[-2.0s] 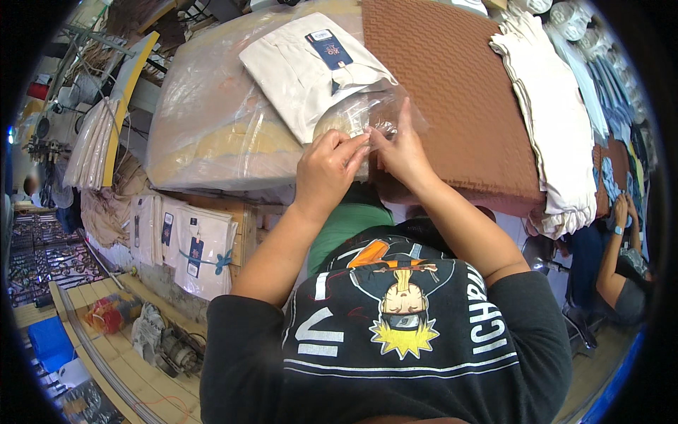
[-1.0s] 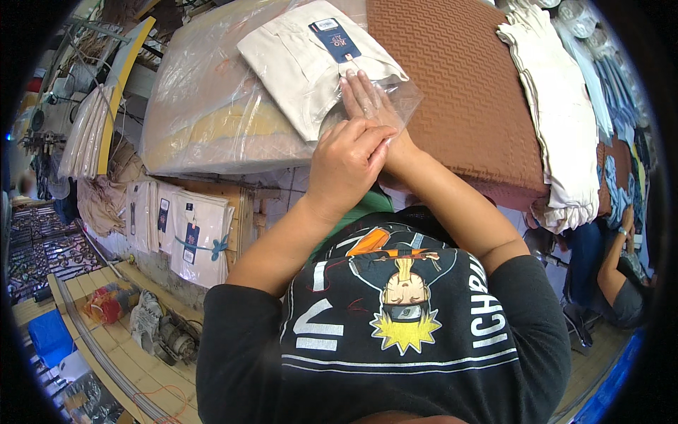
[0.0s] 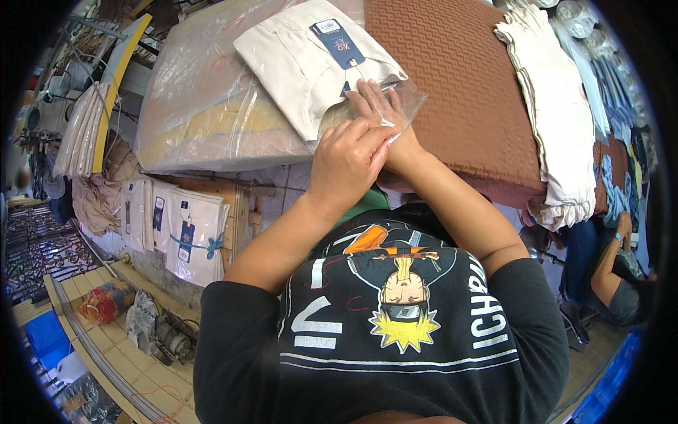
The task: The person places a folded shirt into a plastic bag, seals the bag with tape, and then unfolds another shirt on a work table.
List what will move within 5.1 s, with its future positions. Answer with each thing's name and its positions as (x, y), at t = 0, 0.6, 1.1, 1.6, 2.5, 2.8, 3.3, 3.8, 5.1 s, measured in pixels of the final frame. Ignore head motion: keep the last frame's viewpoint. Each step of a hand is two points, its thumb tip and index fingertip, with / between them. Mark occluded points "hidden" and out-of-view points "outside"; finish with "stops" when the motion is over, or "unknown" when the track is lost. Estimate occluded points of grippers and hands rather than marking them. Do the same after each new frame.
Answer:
left hand: (386, 144)/(392, 132) (384, 145)/(392, 133) (386, 145)/(391, 133) (386, 150)/(390, 135) (336, 97)/(343, 76) (327, 113)/(333, 88) (350, 133)/(348, 95) (398, 168)/(410, 141) (389, 121)/(404, 111)
right hand: (353, 128)/(353, 96) (346, 156)/(341, 116) (338, 136)/(339, 96) (338, 130)/(333, 93) (351, 137)/(367, 86) (358, 144)/(367, 96) (362, 146)/(368, 96) (381, 130)/(382, 90) (362, 115)/(363, 77)

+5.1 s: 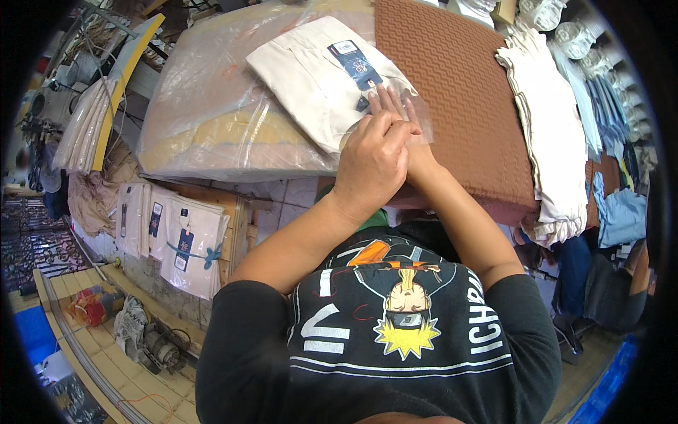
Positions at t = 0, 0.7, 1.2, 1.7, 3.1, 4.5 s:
folded cream garment in a clear plastic bag: (331, 82) (330, 81) (329, 81) (329, 79) (342, 93) (319, 92)
left hand: (398, 142)/(412, 132) (401, 145)/(417, 135) (402, 148)/(416, 138) (403, 149)/(417, 139) (446, 409)/(510, 362) (298, 68)/(292, 54)
right hand: (369, 135)/(371, 97) (342, 119)/(350, 87) (336, 121)/(340, 89) (335, 123)/(332, 95) (443, 149)/(436, 106) (356, 104)/(355, 99)

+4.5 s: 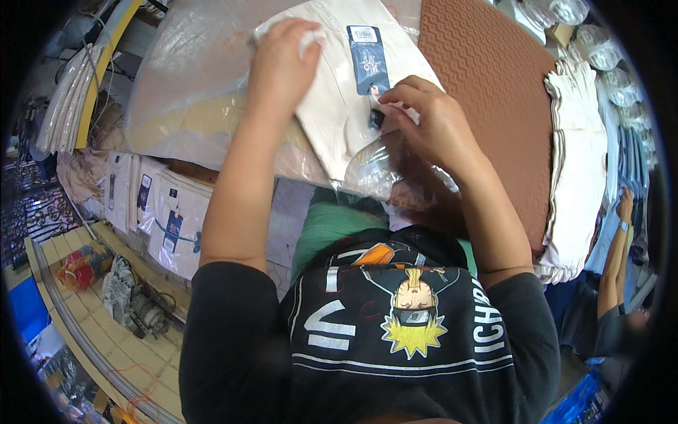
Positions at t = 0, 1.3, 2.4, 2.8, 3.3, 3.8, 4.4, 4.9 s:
folded cream garment in a clear plastic bag: (344, 79) (358, 81) (356, 69) (354, 69) (356, 69) stops
left hand: (323, 46)/(318, 27) (390, 142)/(383, 134) (402, 145)/(397, 137) (402, 147)/(398, 139) (404, 149)/(399, 133) (293, 30)/(313, 13) (302, 32)/(312, 8) (360, 100)/(363, 55)
right hand: (391, 110)/(390, 102) (428, 168)/(428, 157) (360, 146)/(356, 110) (361, 142)/(355, 109) (365, 155)/(359, 115) (370, 151)/(359, 116) (375, 156)/(364, 118) (398, 202)/(410, 141)

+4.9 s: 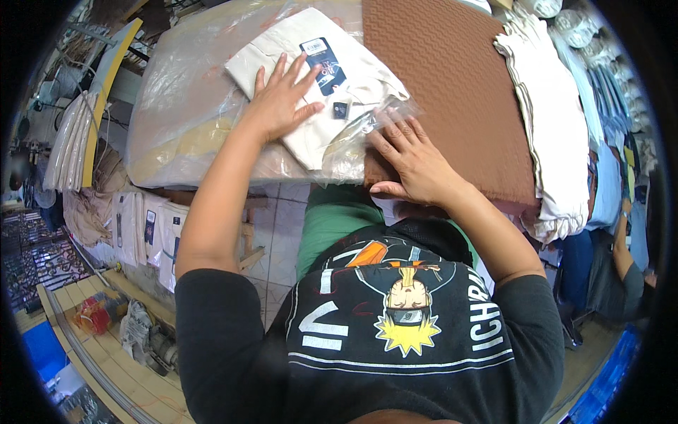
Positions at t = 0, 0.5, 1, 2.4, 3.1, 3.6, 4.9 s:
folded cream garment in a clear plastic bag: (318, 83) (316, 89) (318, 91) (318, 88) (355, 43) (430, 76) (436, 99)
left hand: (322, 105)/(317, 67) (284, 167)/(289, 156) (322, 175)/(324, 175) (257, 122)/(261, 119) (315, 92)/(332, 89) (371, 104)/(354, 93) (369, 173)/(382, 166)
right hand: (374, 187)/(371, 128) (397, 128)/(379, 121) (398, 131)/(390, 137) (307, 144)/(313, 115) (401, 9)/outside (483, 134)/(477, 133) (470, 179)/(475, 175)

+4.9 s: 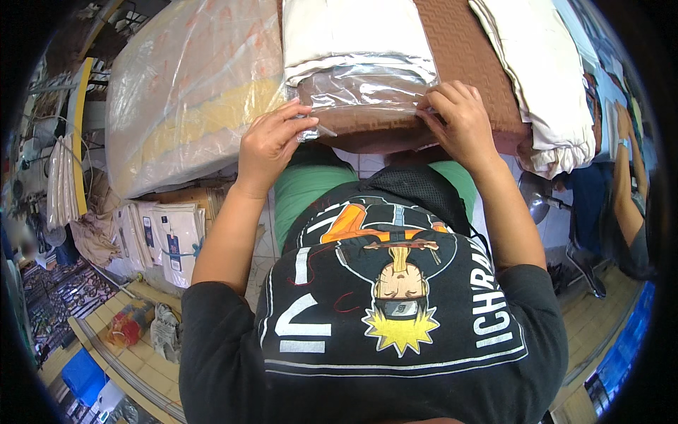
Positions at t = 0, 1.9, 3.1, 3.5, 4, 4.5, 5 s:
folded cream garment in a clear plastic bag: (354, 32) (356, 30) (350, 33) (350, 24) (381, 13) (378, 15) (378, 33)
left hand: (303, 131)/(312, 119) (286, 109)/(282, 69) (273, 86)/(280, 90) (271, 57)/(279, 61) outside (312, 72)/(319, 75) (286, 102)/(299, 101)
right hand: (425, 111)/(429, 105) (447, 102)/(450, 66) (447, 82)/(437, 89) (458, 59)/(453, 70) unknown

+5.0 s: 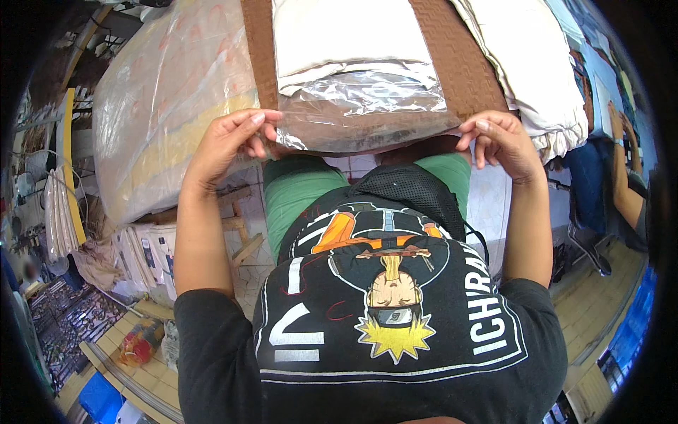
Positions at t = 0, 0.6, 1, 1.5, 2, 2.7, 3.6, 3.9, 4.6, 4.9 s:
folded cream garment in a clear plastic bag: (347, 34) (351, 30) (350, 28) (351, 46) (341, 33) (337, 28) stops
left hand: (262, 117)/(275, 113) (293, 113)/(296, 85) (295, 100)/(303, 87) (287, 72)/(292, 77) (288, 68)/(294, 74) (276, 45)/(283, 49) (363, 45)/(349, 12) (318, 26)/(282, 5) (332, 1)/outside outside
right hand: (474, 121)/(462, 122) (440, 98)/(442, 69) (439, 90)/(431, 76) (430, 60)/(434, 62) (421, 24)/(417, 30) (416, 23)/(417, 29) (353, 50)/(356, 15) (390, 23)/outside outside outside

